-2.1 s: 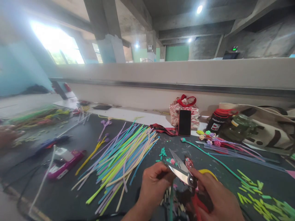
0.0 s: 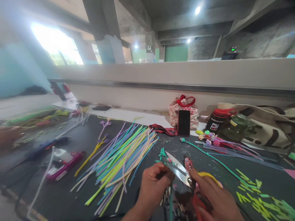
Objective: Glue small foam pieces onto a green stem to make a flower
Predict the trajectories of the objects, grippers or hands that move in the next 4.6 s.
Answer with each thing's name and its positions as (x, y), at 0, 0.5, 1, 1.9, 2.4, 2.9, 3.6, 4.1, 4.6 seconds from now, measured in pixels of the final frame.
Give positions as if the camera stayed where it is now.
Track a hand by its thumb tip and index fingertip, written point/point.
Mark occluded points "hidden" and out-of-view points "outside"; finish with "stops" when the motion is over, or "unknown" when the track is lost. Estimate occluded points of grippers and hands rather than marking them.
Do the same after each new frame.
green stem with green and pink flower head: (171, 194) (172, 195) (172, 186) (173, 187) (169, 179) (170, 189) (172, 191) (171, 187) (170, 186)
scissors with red and yellow handles: (190, 180) (191, 180) (225, 194) (276, 215) (272, 211) (272, 208) stops
pink hot glue gun: (189, 165) (189, 165) (189, 165) (189, 165) (189, 165) (189, 165) (195, 177) (219, 155) (222, 154)
left hand: (172, 175)/(172, 179) (173, 176)/(173, 177) (174, 172)/(171, 178) (173, 167)/(168, 171) (172, 169)/(166, 168) (172, 165)/(167, 170) stops

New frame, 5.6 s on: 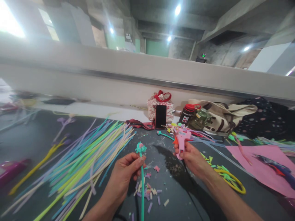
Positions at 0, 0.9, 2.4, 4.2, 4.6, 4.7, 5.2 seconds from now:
green stem with green and pink flower head: (142, 176) (145, 184) (142, 184) (141, 181) (143, 181) stops
pink hot glue gun: (182, 137) (178, 149) stops
right hand: (180, 156)/(177, 145) (177, 154)/(178, 154) (159, 170)/(158, 173) (163, 176)/(159, 181) unknown

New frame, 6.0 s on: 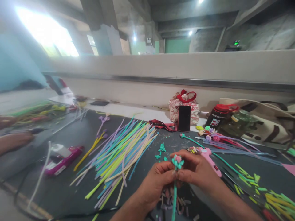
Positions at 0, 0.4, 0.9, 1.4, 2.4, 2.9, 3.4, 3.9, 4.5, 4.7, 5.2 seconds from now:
green stem with green and pink flower head: (175, 188) (176, 187) (175, 186) (168, 184) (165, 188) (164, 190) (163, 192) (164, 191) (166, 196) stops
left hand: (179, 172)/(178, 177) (179, 172)/(178, 178) (178, 170)/(177, 177) (173, 168)/(176, 176) (174, 176)/(175, 186) (175, 176)/(176, 186) (174, 179)/(172, 188) (174, 176)/(173, 186) (184, 182)/(178, 194) (184, 182)/(176, 192) (180, 176)/(178, 185)
right hand: (176, 175)/(171, 160) (175, 174)/(172, 167) (175, 173)/(172, 165) (186, 158)/(182, 156) (180, 188)/(170, 159) (177, 177)/(173, 170) (182, 185)/(174, 175) (181, 181)/(174, 170) (188, 193)/(179, 177) (185, 185)/(181, 179) (185, 184)/(179, 164)

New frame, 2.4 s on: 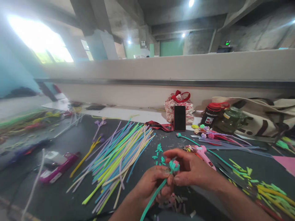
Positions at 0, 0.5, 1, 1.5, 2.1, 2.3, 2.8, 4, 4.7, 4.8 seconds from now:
green stem with green and pink flower head: (160, 187) (160, 189) (159, 191) (159, 190) (161, 194) (161, 194) (160, 195) (171, 169) (176, 171) (175, 170)
left hand: (169, 174)/(170, 184) (170, 175)/(172, 184) (169, 178)/(168, 187) (169, 175)/(168, 184) (178, 180)/(173, 191) (178, 179)/(171, 190) (175, 174)/(173, 183) (165, 155)/(163, 158) (166, 151)/(166, 153) (165, 151)/(165, 154)
right hand: (174, 185)/(165, 159) (172, 175)/(169, 169) (177, 183)/(168, 174) (176, 179)/(169, 169) (182, 190)/(173, 175) (180, 183)/(175, 177) (179, 182)/(173, 163) (172, 176)/(179, 190) (179, 171)/(183, 187) (177, 176)/(183, 187)

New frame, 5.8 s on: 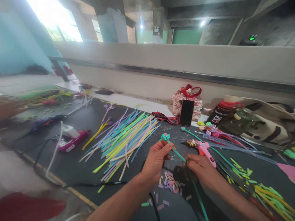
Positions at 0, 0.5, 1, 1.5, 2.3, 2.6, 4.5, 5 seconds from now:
green stem with green and pink flower head: (183, 160) (175, 162) (173, 160) (176, 164) (170, 171) (169, 171) (174, 171) (173, 173)
scissors with red and yellow handles: (248, 186) (248, 186) (248, 186) (248, 186) (248, 186) (248, 186) hidden (203, 162)
left hand: (173, 144)/(171, 149) (166, 140)/(164, 143) (167, 141)/(167, 146) (174, 147)/(175, 150) (182, 158)/(176, 162) (179, 158)/(175, 160) (184, 159)/(180, 162) (184, 160)/(178, 160)
right hand: (187, 165)/(188, 174) (195, 171)/(193, 173) (174, 168)/(179, 181) (181, 163)/(180, 172) (190, 156)/(186, 147) (223, 159)/(220, 155) unknown

